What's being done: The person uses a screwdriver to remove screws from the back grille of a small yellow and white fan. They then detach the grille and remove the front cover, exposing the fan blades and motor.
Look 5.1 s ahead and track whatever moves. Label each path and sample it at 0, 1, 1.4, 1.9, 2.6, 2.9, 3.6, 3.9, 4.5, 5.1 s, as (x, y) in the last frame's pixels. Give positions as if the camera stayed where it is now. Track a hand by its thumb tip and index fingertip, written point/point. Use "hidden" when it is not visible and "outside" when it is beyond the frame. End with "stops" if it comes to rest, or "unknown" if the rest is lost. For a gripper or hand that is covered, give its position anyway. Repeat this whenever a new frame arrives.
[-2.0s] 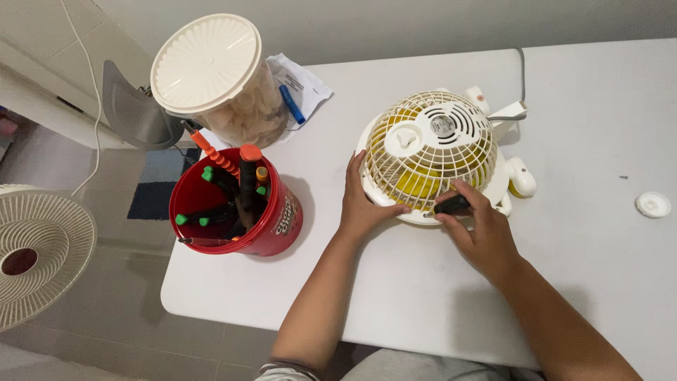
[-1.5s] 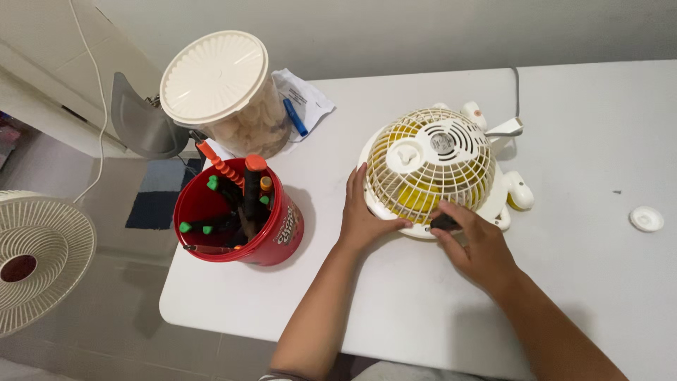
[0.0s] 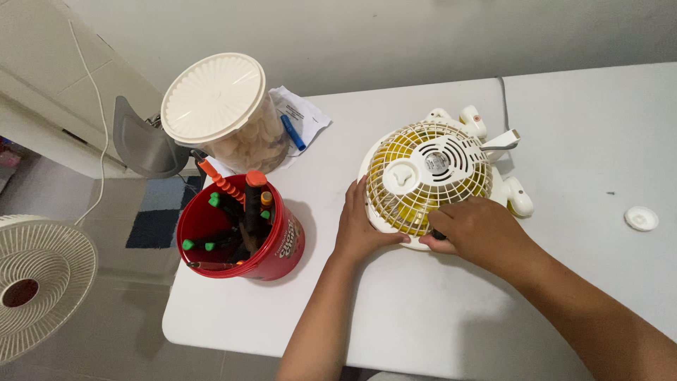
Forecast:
right hand: (424, 245)/(440, 228) (423, 255)/(413, 224) (423, 253)/(445, 221) (427, 256)/(435, 238) (432, 253)/(430, 238) (429, 247)/(436, 226) (433, 245)/(433, 223) (427, 247)/(438, 227) (431, 244)/(440, 223) (433, 242)/(442, 218)

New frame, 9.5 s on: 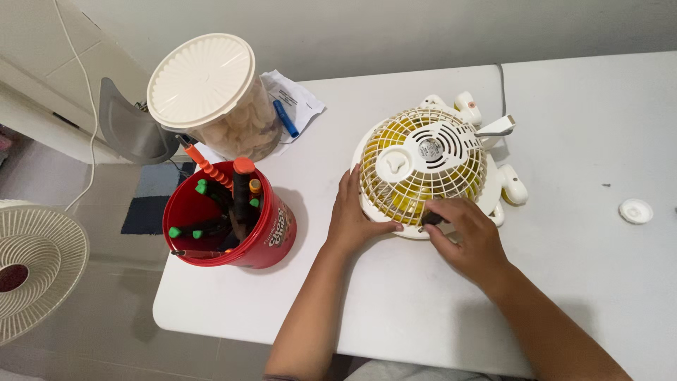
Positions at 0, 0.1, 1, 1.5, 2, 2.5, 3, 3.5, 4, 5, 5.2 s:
right hand: (426, 229)/(431, 203) (428, 230)/(429, 205) (427, 227)/(433, 200) (425, 229)/(434, 204) (431, 224)/(431, 200) (437, 224)/(432, 198) (438, 227)/(434, 205) (435, 221)/(443, 197) (436, 222)/(445, 194) (424, 230)/(430, 206) (424, 233)/(431, 206)

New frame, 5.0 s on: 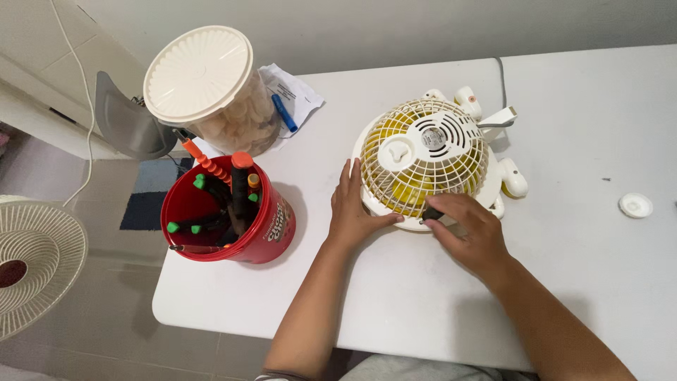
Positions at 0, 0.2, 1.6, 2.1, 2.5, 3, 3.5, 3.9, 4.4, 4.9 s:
black-handled screwdriver: (432, 214) (434, 215) (440, 207) (440, 204) (449, 201) (456, 196) (466, 192) (468, 191) stops
left hand: (402, 223)/(353, 157) (403, 223)/(354, 158) (403, 221)/(354, 157) (403, 219)/(355, 157) (403, 218)/(355, 157) (421, 231)/(417, 213) (425, 228)/(423, 219) (425, 224)/(423, 222) (424, 218)/(420, 218) (425, 224)/(424, 220)
right hand: (426, 226)/(433, 202) (426, 228)/(434, 201) (438, 219)/(448, 181) (442, 212)/(446, 178) (454, 209)/(467, 174) (459, 204)/(474, 169) (470, 200)/(489, 164) (471, 199)/(489, 163) (476, 197)/(495, 161) (477, 197)/(495, 159)

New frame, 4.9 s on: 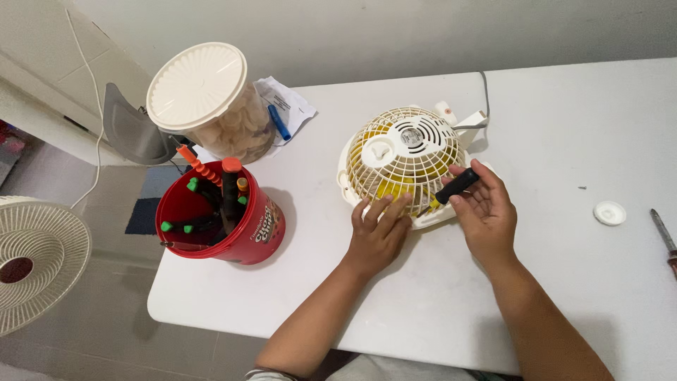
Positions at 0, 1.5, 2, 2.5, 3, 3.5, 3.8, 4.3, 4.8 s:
small yellow and white fan: (408, 166) (408, 166) (408, 166) (408, 166) (408, 166) (405, 172) (405, 176) (429, 215) (428, 217)
black-handled screwdriver: (450, 192) (514, 162) (517, 165) (503, 166) (513, 179) (498, 181) (500, 178) (522, 171) (505, 193)
left hand: (407, 224)/(406, 220) (581, 177)/(586, 179) (563, 180)/(558, 178) (575, 174)/(582, 173) (420, 179)/(411, 151) (374, 221)/(347, 183) (380, 248)/(356, 209) (414, 294)/(410, 262) (369, 180)/(378, 164)
right hand: (455, 198)/(470, 162) (514, 163)/(520, 145) (523, 164)/(530, 147) (510, 164)/(519, 146) (519, 172)/(526, 155) (479, 183)/(490, 164) (482, 182)/(490, 167) (504, 166)/(512, 157) (468, 229)/(481, 173)

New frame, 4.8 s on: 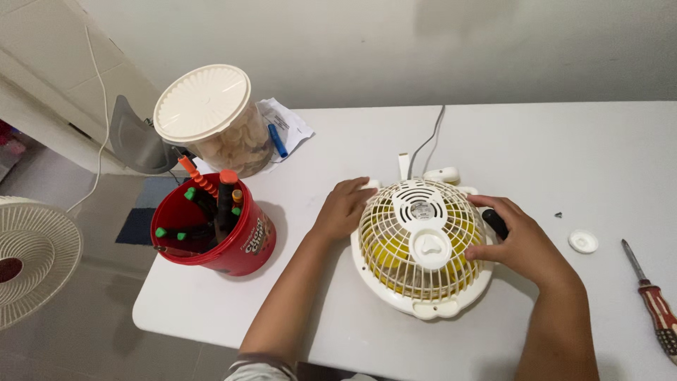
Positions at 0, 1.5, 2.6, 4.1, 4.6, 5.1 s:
small yellow and white fan: (422, 243) (429, 204) (427, 205) (428, 205) (423, 202) (423, 202)
black-handled screwdriver: (495, 224) (480, 236) (452, 251) (451, 260) (447, 262) (443, 264)
left hand: (366, 204)/(375, 189) (371, 241)/(358, 224) (357, 226)/(353, 213) (357, 229)/(350, 210) (390, 267)/(389, 245) (415, 305)/(428, 280)
right hand: (460, 257)/(472, 203) (456, 230)/(475, 229) (433, 259)/(456, 243) (430, 269)/(452, 235) (434, 274)/(443, 255) (431, 273)/(438, 254)

